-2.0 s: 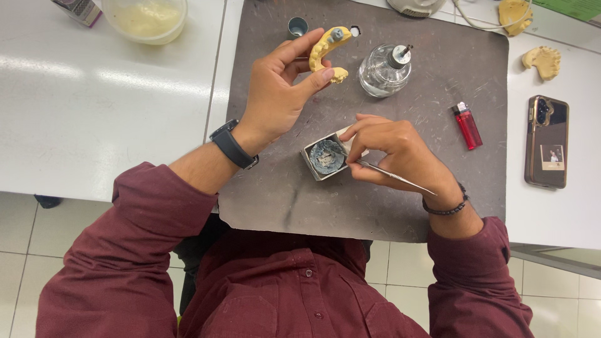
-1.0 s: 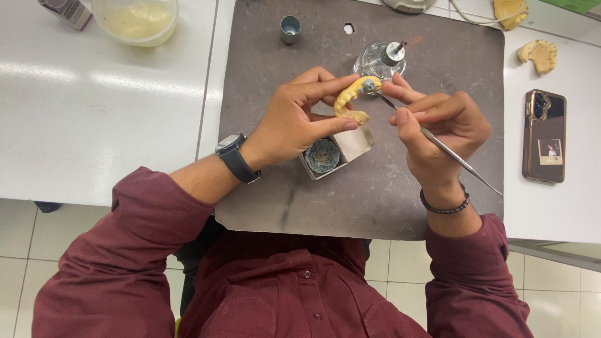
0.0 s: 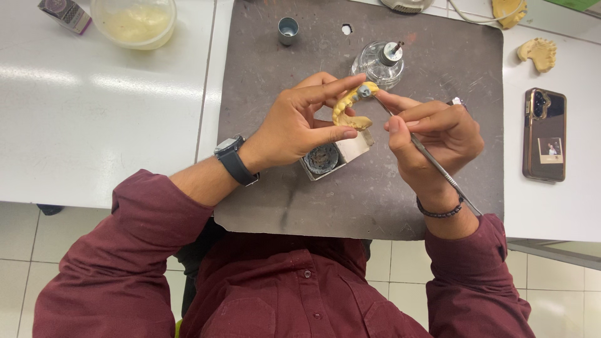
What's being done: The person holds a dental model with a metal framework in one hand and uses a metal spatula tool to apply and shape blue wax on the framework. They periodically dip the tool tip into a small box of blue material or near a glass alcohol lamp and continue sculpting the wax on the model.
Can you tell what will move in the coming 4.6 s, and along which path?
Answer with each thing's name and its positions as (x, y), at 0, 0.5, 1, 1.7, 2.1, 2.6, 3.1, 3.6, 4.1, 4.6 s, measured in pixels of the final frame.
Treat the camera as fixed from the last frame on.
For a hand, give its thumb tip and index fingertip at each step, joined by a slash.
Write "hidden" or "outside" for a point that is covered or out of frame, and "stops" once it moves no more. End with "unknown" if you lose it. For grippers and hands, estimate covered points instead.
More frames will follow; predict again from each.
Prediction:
yellow dental model with blue wax: (349, 105) (349, 107) (349, 107) (349, 107) (348, 107) (348, 107) (343, 100) (337, 93) (332, 85) (339, 88)
metal wax spatula: (428, 156) (425, 157) (424, 157) (426, 161) (423, 161) (422, 161) (441, 111) (492, 104) (454, 84) (456, 92)
left hand: (354, 137)/(365, 73) (353, 139)/(365, 79) (352, 139)/(365, 80) (353, 138)/(366, 81) (353, 137)/(365, 83) (352, 138)/(364, 82) (351, 134)/(357, 66) (350, 125)/(344, 64) (346, 117)/(334, 45) (346, 117)/(339, 49)
right hand: (396, 115)/(412, 123) (389, 115)/(403, 124) (386, 117)/(401, 125) (388, 119)/(403, 126) (385, 119)/(400, 126) (386, 117)/(400, 126) (413, 75)/(428, 80) (545, 80)/(474, 94) (442, 55)/(436, 55) (426, 62)/(437, 69)

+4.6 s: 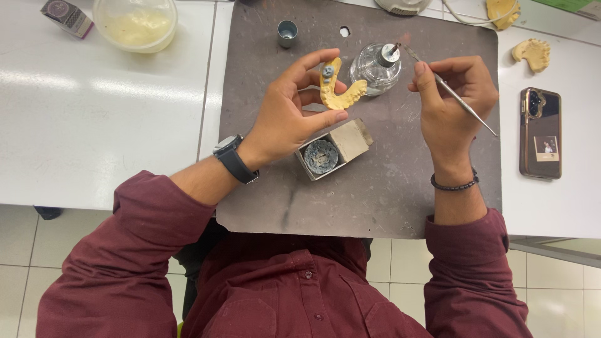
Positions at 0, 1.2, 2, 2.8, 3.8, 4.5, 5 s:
yellow dental model with blue wax: (337, 89) (318, 69) (349, 113) (350, 116) (351, 116) (333, 100) (324, 94)
metal wax spatula: (452, 92) (383, 160) (426, 142) (426, 141) (427, 143) (444, 124) (450, 120)
left hand: (344, 118)/(337, 51) (332, 98)/(317, 31) (352, 141)/(359, 81) (352, 145)/(362, 82) (352, 146)/(363, 82) (348, 126)/(340, 69) (316, 106)/(349, 68)
right hand: (421, 63)/(433, 70) (338, 155)/(351, 151) (384, 113)/(399, 121) (380, 110)/(396, 119) (383, 111)/(398, 119) (411, 86)/(426, 99) (419, 82)/(433, 93)

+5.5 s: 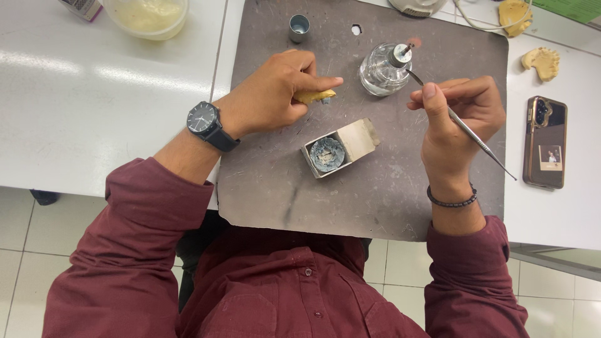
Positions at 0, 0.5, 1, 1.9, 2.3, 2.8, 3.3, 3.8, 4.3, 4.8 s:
yellow dental model with blue wax: (316, 96) (330, 81) (338, 80) (320, 61) (328, 69) (359, 126) stops
metal wax spatula: (461, 124) (455, 102) (441, 96) (391, 163) (415, 149) (438, 146) (436, 150) stops
left hand: (304, 99)/(343, 85) (337, 112)/(352, 54) (346, 114)/(348, 54) (337, 85)/(322, 31) (340, 95)/(333, 37) (357, 149)/(378, 89) stops
right hand: (431, 84)/(445, 98) (431, 69)/(436, 70) (418, 71)/(429, 66) (344, 155)/(358, 154) (365, 142)/(378, 142) (392, 114)/(407, 121) stops

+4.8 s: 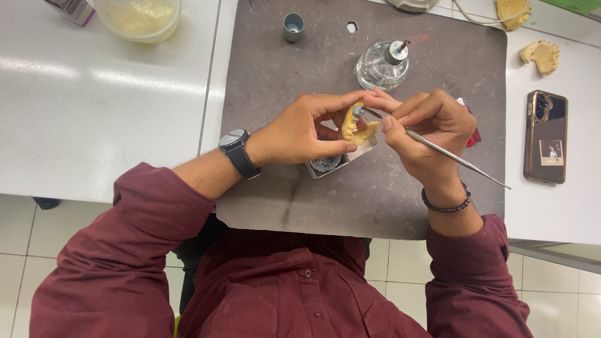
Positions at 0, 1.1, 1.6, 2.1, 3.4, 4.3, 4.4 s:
yellow dental model with blue wax: (356, 125) (351, 122) (332, 125) (316, 105) (315, 108) (316, 124) (316, 124)
metal wax spatula: (436, 147) (463, 129) (466, 121) stops
left hand: (352, 149)/(372, 89) (345, 144)/(373, 83) (310, 138)/(366, 100) (302, 105)/(342, 96) (306, 114)/(346, 100) (305, 124)/(350, 113) (304, 124)/(347, 113)
right hand: (387, 114)/(402, 121) (428, 89)/(441, 106) (436, 83)/(448, 97) stops

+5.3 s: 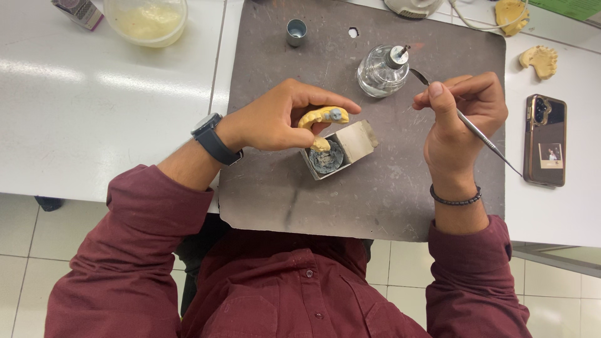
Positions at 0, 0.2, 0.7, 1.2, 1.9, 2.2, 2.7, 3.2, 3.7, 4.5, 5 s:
yellow dental model with blue wax: (321, 123) (322, 121) (321, 94) (326, 75) (344, 107) (346, 92) (346, 99) (346, 98) (347, 101) (350, 99) (353, 106)
metal wax spatula: (467, 122) (467, 122) (467, 121) (465, 119) (404, 135) (408, 130) (409, 138) (408, 136) (409, 138) (415, 129) (414, 132)
left hand: (314, 143)/(357, 114) (304, 135)/(359, 109) (303, 85)/(342, 62) (313, 59)/(332, 44) (338, 105)/(354, 66) (335, 95)/(340, 72) (337, 102)/(341, 76) (335, 106)/(342, 70) (339, 99)/(346, 75) (339, 118)/(347, 72) (341, 126)/(337, 97)
right hand: (438, 83)/(451, 97) (437, 83)/(452, 96) (438, 83)/(452, 97) (448, 80)/(450, 86) (354, 111)/(372, 107) (354, 108)/(373, 96) (350, 116)/(367, 104) (353, 114)/(369, 102) (351, 115)/(365, 106) (365, 104)/(380, 98) (364, 106)/(378, 100)

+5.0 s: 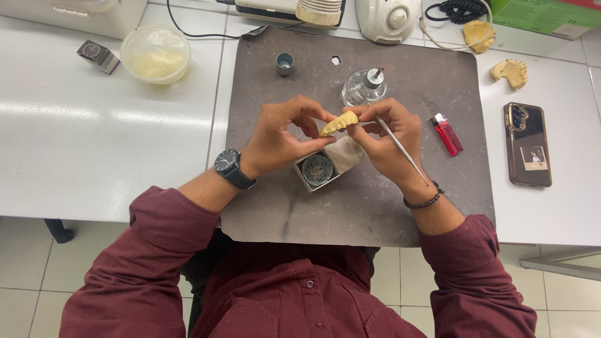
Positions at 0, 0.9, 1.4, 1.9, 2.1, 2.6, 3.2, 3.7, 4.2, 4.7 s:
yellow dental model with blue wax: (340, 123) (339, 125) (338, 129) (337, 132) (340, 134) (325, 122) (323, 123) (326, 132) (349, 126) (346, 129)
metal wax spatula: (398, 144) (401, 146) (401, 145) (401, 147) (398, 151) (401, 144) (400, 141) (386, 149) (413, 130) (405, 130)
left hand: (331, 142)/(324, 116) (331, 143)/(325, 116) (330, 144)/(330, 109) (332, 141)/(332, 104) (333, 134)/(341, 114) (330, 124)/(336, 105) (324, 121)/(333, 107) (323, 128)/(331, 104) (335, 150)/(343, 109) (338, 147)/(332, 123)
right hand: (351, 123)/(363, 117) (349, 125)/(361, 120) (350, 124)/(361, 120) (349, 127)/(359, 123) (345, 131)/(356, 127) (351, 128)/(364, 114) (358, 122)/(363, 113) (336, 141)/(343, 128) (365, 119)/(369, 116) (362, 117)/(360, 116)

